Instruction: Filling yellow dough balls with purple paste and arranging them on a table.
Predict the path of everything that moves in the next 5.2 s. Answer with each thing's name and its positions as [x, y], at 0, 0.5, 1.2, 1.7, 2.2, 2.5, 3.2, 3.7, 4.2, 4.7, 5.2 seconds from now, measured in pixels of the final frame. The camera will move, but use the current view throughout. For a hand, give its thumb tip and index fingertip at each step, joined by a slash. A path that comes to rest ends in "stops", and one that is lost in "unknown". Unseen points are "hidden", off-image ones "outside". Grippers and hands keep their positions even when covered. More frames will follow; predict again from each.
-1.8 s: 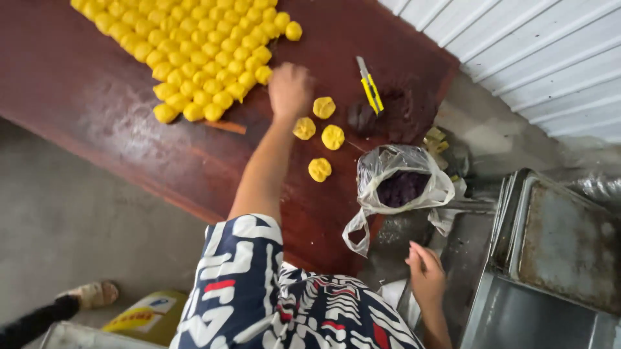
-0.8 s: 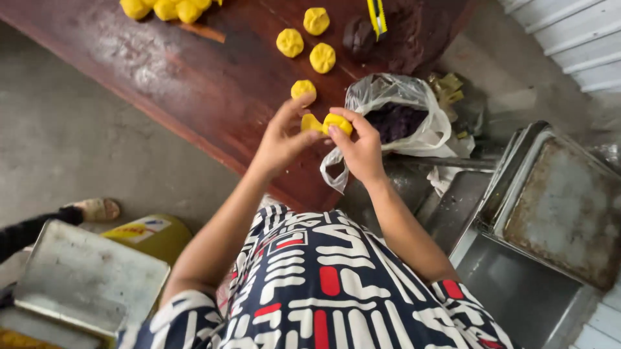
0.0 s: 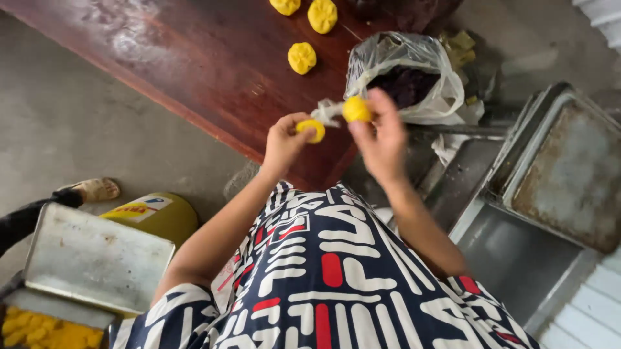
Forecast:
yellow dough ball: [356, 110] [319, 119] [305, 140] [315, 125] [353, 117] [347, 118] [297, 129] [293, 126] [289, 119] [287, 120] outside
left hand: [314, 136]/[312, 123] [321, 116]/[327, 104] [329, 128]/[325, 116] [339, 119]/[335, 111] [364, 114]/[369, 99] [358, 126]/[361, 107] [300, 143]/[293, 113] [289, 141]/[279, 103] [282, 130]/[284, 115] [291, 130]/[289, 115] outside
right hand: [354, 123]/[367, 96] [330, 143]/[335, 114] [414, 92]/[424, 82] [432, 87]/[432, 79] [385, 118]/[395, 96] [368, 131]/[367, 107] [305, 135]/[302, 119] [299, 135]/[296, 111] [294, 129]/[292, 117] [344, 136]/[339, 127] [428, 166]/[428, 156]

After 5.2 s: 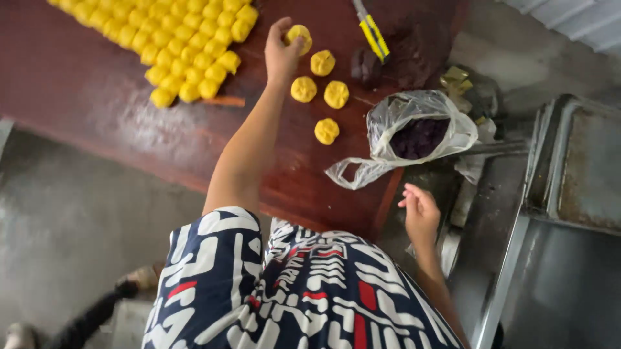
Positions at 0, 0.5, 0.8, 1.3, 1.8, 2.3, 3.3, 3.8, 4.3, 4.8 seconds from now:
yellow dough ball: [298, 40] [323, 8] [333, 5] stops
filled yellow dough ball: [322, 63] [322, 63] [337, 64] outside [367, 21] stops
filled yellow dough ball: [304, 89] [304, 89] [304, 89] [304, 89] [318, 96] outside outside stops
large dark brown dough lump: [415, 58] [415, 58] [415, 58] [415, 58] [415, 58] [415, 58] [415, 58] [415, 58] [439, 54] outside
left hand: [299, 38]/[288, 22] [329, 34]/[335, 10] [337, 62]/[334, 39] [351, 18]/outside [321, 99]/[315, 84] [321, 18]/outside [383, 53]/[398, 37] [341, 118]/[344, 101] [333, 122]/[331, 112] [339, 120]/[337, 108]
right hand: [409, 194]/[407, 186] [412, 214]/[412, 206] [408, 202]/[406, 194] [402, 201]/[401, 192] [397, 193]/[395, 185] [411, 202]/[410, 193] [407, 192]/[407, 184] [441, 67]/[495, 34] [440, 54]/[457, 25] outside

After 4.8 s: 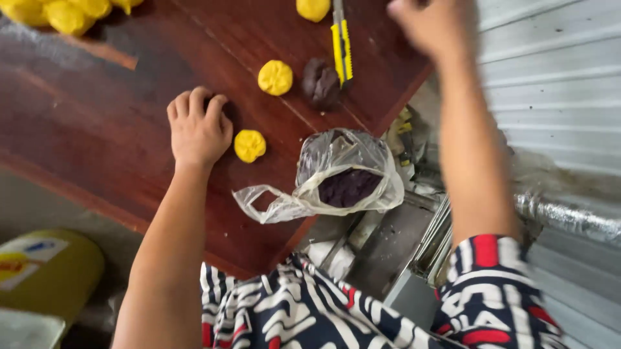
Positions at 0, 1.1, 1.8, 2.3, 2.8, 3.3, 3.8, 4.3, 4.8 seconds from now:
filled yellow dough ball: [312, 8] [312, 8] [312, 8] [312, 8] [312, 8] [312, 8] [318, 49] [346, 6] [346, 6]
filled yellow dough ball: [276, 78] [276, 78] [276, 78] [276, 78] [276, 78] [276, 78] [276, 78] [276, 78] [382, 27]
yellow utility knife: [341, 44] [341, 44] [341, 44] [341, 44] [312, 77] [282, 191] [279, 196] stops
large dark brown dough lump: [419, 8] hidden hidden [441, 19] stops
left hand: [221, 115]/[223, 99] [225, 114]/[225, 96] [241, 100]/[244, 88] [208, 155]/[202, 142] [197, 146]/[189, 134] [192, 146]/[184, 133] [193, 155]/[184, 146] [194, 156]/[184, 148] [195, 151]/[185, 142]

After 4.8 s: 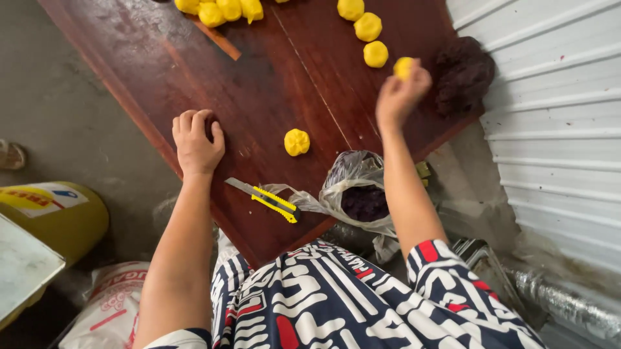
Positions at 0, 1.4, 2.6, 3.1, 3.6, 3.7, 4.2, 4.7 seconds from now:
filled yellow dough ball: [405, 68] [383, 63] stops
plastic bag of purple paste: [361, 195] [361, 195] [490, 312] [522, 344] [468, 338] stops
left hand: [215, 123]/[209, 113] [224, 114]/[219, 107] [453, 255]/[467, 236] [537, 329]/[545, 312] [400, 243]/[418, 234] [344, 223]/[356, 212] [206, 233]/[210, 224] [165, 241]/[168, 232]
right hand: [389, 80]/[409, 61] [419, 109]/[429, 96] [455, 254]/[450, 248] [535, 339]/[521, 329] [508, 269]/[517, 262] [440, 209]/[442, 201] [364, 128]/[371, 127] [380, 118]/[386, 116]

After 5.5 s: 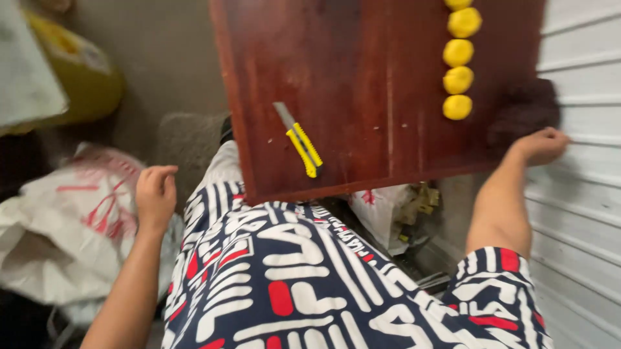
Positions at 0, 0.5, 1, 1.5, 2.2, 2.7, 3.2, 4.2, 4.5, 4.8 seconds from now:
yellow utility knife: [300, 142] [300, 142] [300, 142] [300, 142] [228, 52] [299, 86] [311, 97] [287, 69] [284, 67] [306, 75]
left hand: [172, 177]/[174, 172] [281, 143]/[282, 132] [255, 133]/[258, 134] [279, 153]/[286, 146] outside outside outside outside outside outside
right hand: [558, 129]/[556, 130] [332, 140]/[333, 137] [264, 149]/[270, 138] [428, 321]/[427, 322] [252, 97]/[266, 74] [289, 101]/[309, 101] [297, 106]/[319, 105] [274, 74]/[295, 62] [276, 73]/[298, 62] [296, 79]/[317, 77]

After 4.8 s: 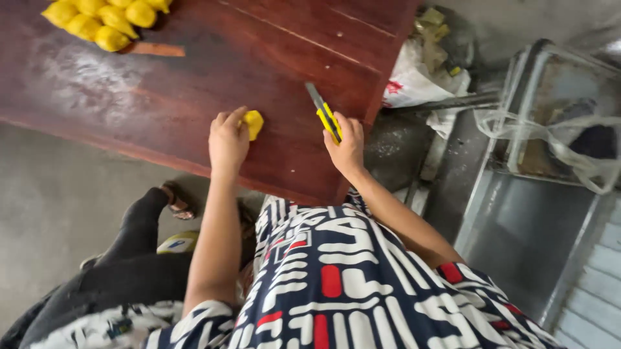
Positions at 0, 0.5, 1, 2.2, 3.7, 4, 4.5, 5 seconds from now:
yellow utility knife: [325, 114] [372, 36] [376, 48] stops
plastic bag of purple paste: [585, 143] [585, 143] [585, 143] [599, 203] [604, 222] [366, 166] [337, 134] [341, 129]
yellow dough ball: [251, 124] [247, 133] [251, 144] [227, 135] [227, 135] [227, 135] [271, 127] [241, 136]
left hand: [245, 126]/[245, 110] [269, 132]/[268, 116] [321, 115]/[308, 88] [480, 187]/[491, 169] [553, 206]/[545, 206] [342, 154]/[338, 157] [265, 138]/[255, 121] [238, 143]/[234, 128]
right hand: [327, 131]/[337, 113] [375, 45]/[396, 38] [502, 160]/[516, 154] [620, 217]/outside outside [455, 178]/[458, 196] [406, 145]/[401, 136] [338, 140]/[344, 130]

